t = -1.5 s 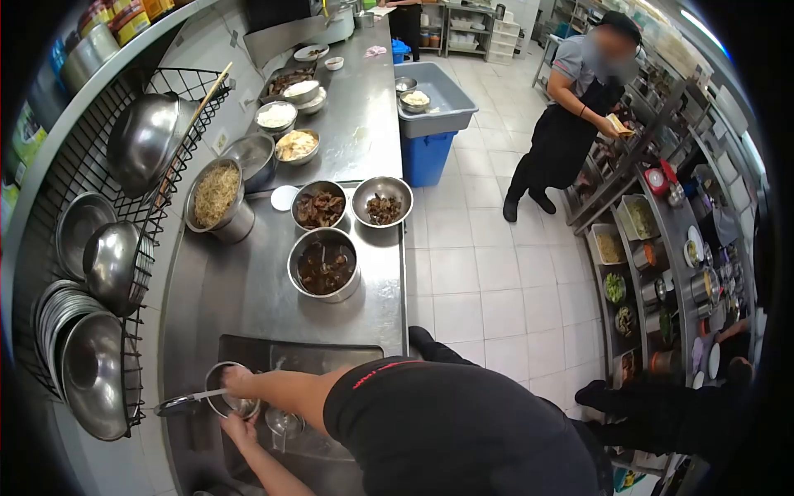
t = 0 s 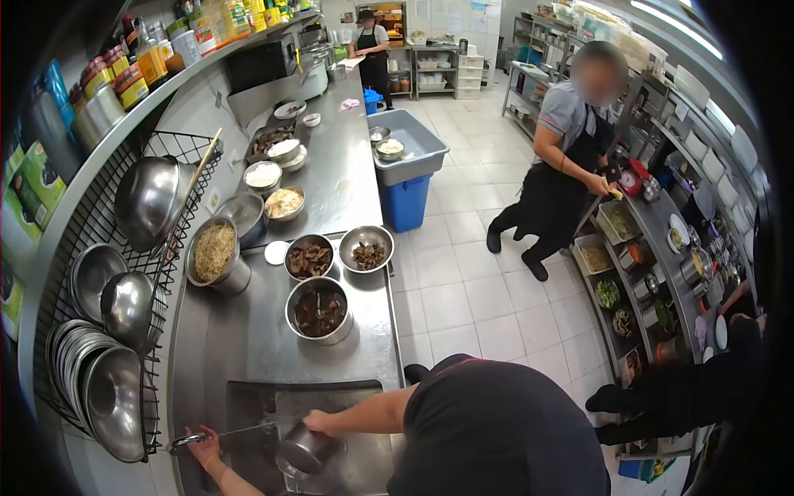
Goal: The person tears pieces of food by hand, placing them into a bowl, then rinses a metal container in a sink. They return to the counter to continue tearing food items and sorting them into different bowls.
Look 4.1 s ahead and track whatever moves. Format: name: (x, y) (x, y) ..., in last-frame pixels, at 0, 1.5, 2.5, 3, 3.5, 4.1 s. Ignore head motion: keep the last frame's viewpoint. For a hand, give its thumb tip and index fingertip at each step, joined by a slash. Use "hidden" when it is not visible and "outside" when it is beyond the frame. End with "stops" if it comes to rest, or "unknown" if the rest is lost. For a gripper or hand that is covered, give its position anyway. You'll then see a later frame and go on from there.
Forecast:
small steel cylindrical container: (306, 448) (264, 360) (269, 300) stops
shallow steel bowl of dark scraps: (366, 250) (366, 250) (368, 262) (362, 280) (361, 284) (352, 267)
left hand: (182, 425)/(192, 427) (275, 377)/(267, 376) (317, 343)/(295, 346) (327, 320)/(310, 320) (322, 315)/(320, 318) (319, 273)/(323, 271)
right hand: (298, 419)/(305, 427) (353, 280)/(345, 275) (346, 240)/(345, 241) (350, 254)/(351, 254) (349, 256)/(350, 256) (330, 260)/(323, 258)

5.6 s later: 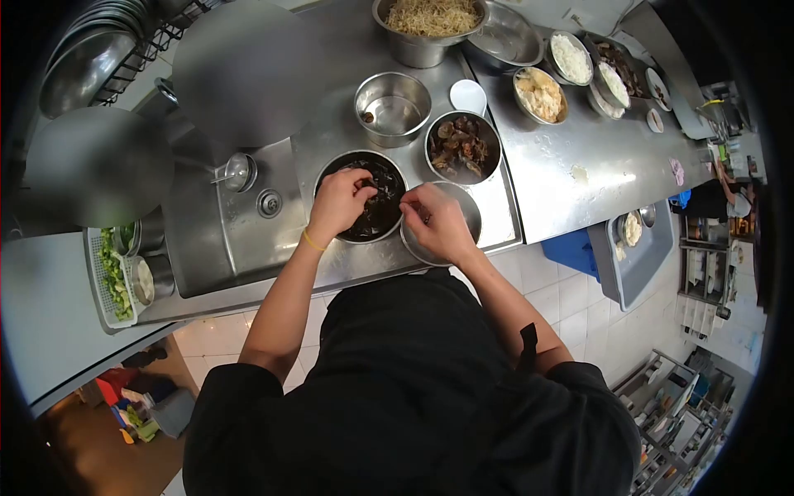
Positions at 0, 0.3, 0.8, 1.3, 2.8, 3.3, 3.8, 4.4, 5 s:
brown meat piece: (365, 185) (372, 183) (370, 189) (376, 193) (388, 106) stops
right hand: (406, 206)/(406, 199) (386, 190)/(382, 173) (386, 189)/(381, 177) (399, 204)/(395, 192) (453, 239)/(455, 232) (384, 187)/(379, 175) (385, 178)/(380, 168) (386, 179)/(385, 174) (409, 186)/(407, 180)

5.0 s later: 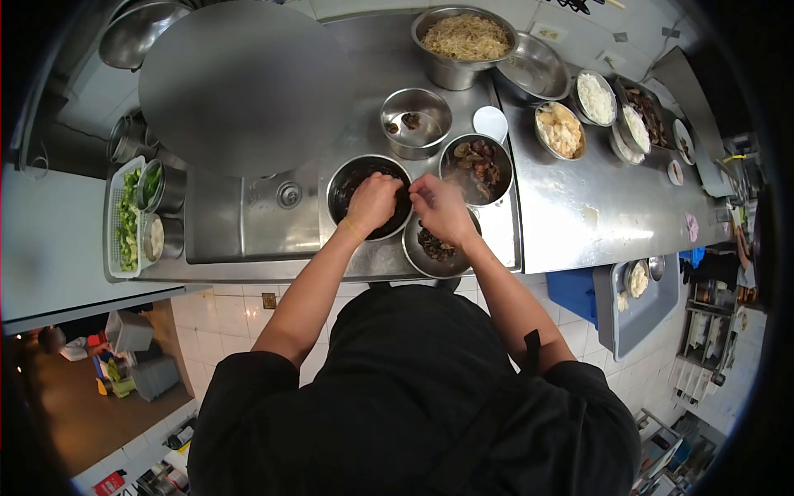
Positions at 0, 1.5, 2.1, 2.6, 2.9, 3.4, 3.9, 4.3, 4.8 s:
brown meat piece: hidden (437, 196) (427, 124) (427, 124) (427, 124) (427, 124) hidden hidden hidden
dark meat piece: hidden hidden hidden (359, 184) (372, 181) (381, 183) (398, 192) (371, 177) (390, 185)
left hand: (391, 193)/(398, 183) (430, 185)/(433, 193) (374, 210)/(377, 199) (363, 191)/(360, 187) (369, 190)/(363, 187) (376, 183)/(380, 168) (391, 185)/(394, 177) (367, 170)/(374, 168) (389, 187)/(386, 169)
right hand: (416, 194)/(415, 189) (450, 192)/(449, 191) (446, 241)/(452, 237) (419, 204)/(421, 191) (377, 185)/(375, 173) (389, 182)/(385, 175) (404, 188)/(403, 179) (436, 127)/(439, 113) (402, 192)/(398, 178)

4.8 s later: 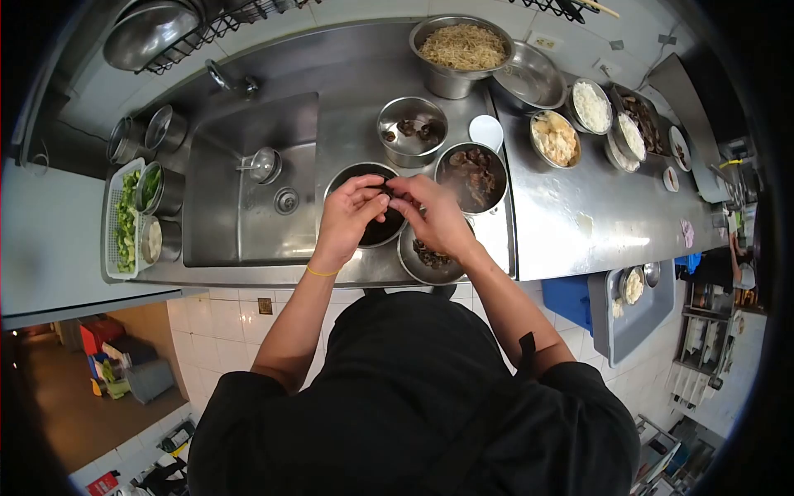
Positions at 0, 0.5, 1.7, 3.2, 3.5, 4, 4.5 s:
dark meat piece: (386, 192) (427, 205) hidden hidden hidden hidden hidden
dark meat piece: hidden hidden hidden (359, 195) (365, 195) (376, 192) (399, 201)
left hand: (384, 194)/(382, 176) (420, 196)/(425, 194) (369, 218)/(381, 192) (353, 185)/(364, 177) (352, 182)/(361, 179) (366, 194)/(365, 185) (362, 189)/(365, 182)
right hand: (397, 199)/(393, 185) (435, 209)/(434, 203) (449, 260)/(453, 255) (371, 200)/(370, 185) (377, 187)/(378, 184) (384, 195)/(390, 190) (403, 199)/(398, 194)

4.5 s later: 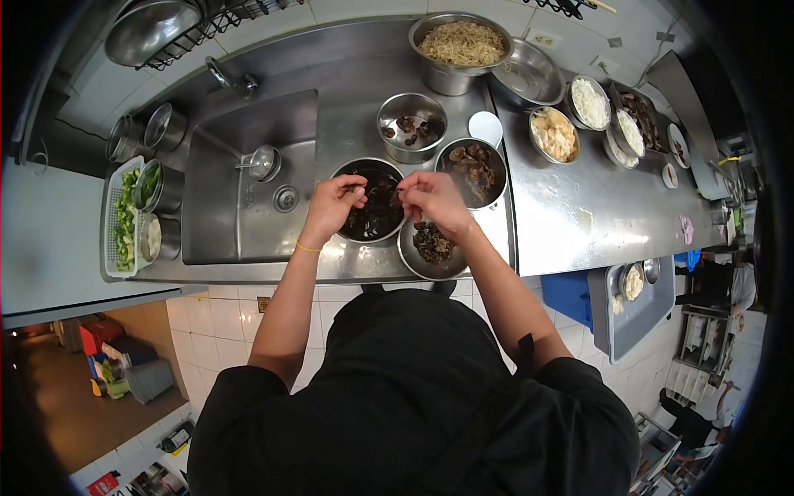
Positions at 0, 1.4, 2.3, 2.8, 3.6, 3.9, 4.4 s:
dark meat piece: (399, 196) (432, 204) hidden hidden hidden hidden hidden
left hand: (362, 185)/(365, 177) (426, 200)/(432, 194) (383, 211)/(376, 185) (240, 90)/(244, 87) (291, 110)/(297, 104) (266, 105)/(279, 107) (275, 92)/(273, 100)
right hand: (403, 194)/(398, 188) (442, 213)/(445, 211) (452, 232)/(457, 226) (355, 195)/(360, 193) (265, 119)/(271, 114) (241, 100)/(243, 97) (259, 166)/(266, 163)

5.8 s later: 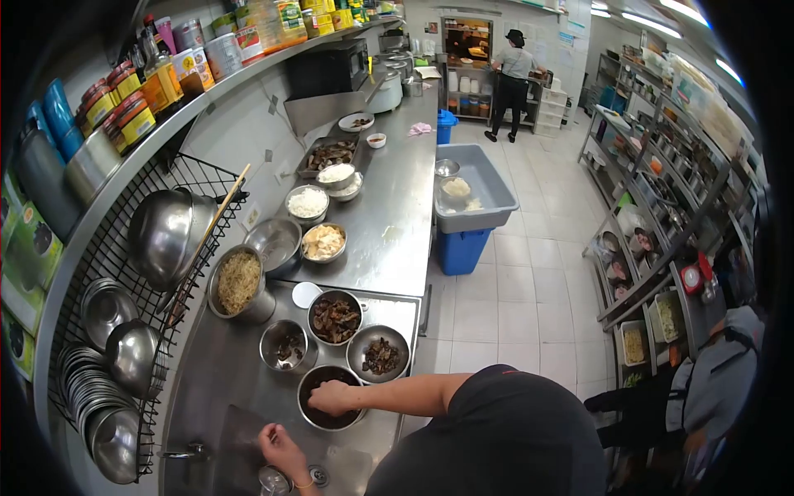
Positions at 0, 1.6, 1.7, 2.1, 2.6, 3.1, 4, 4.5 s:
dark meat piece: hidden hidden hidden hidden (325, 383) (324, 384) (345, 350) (359, 325)

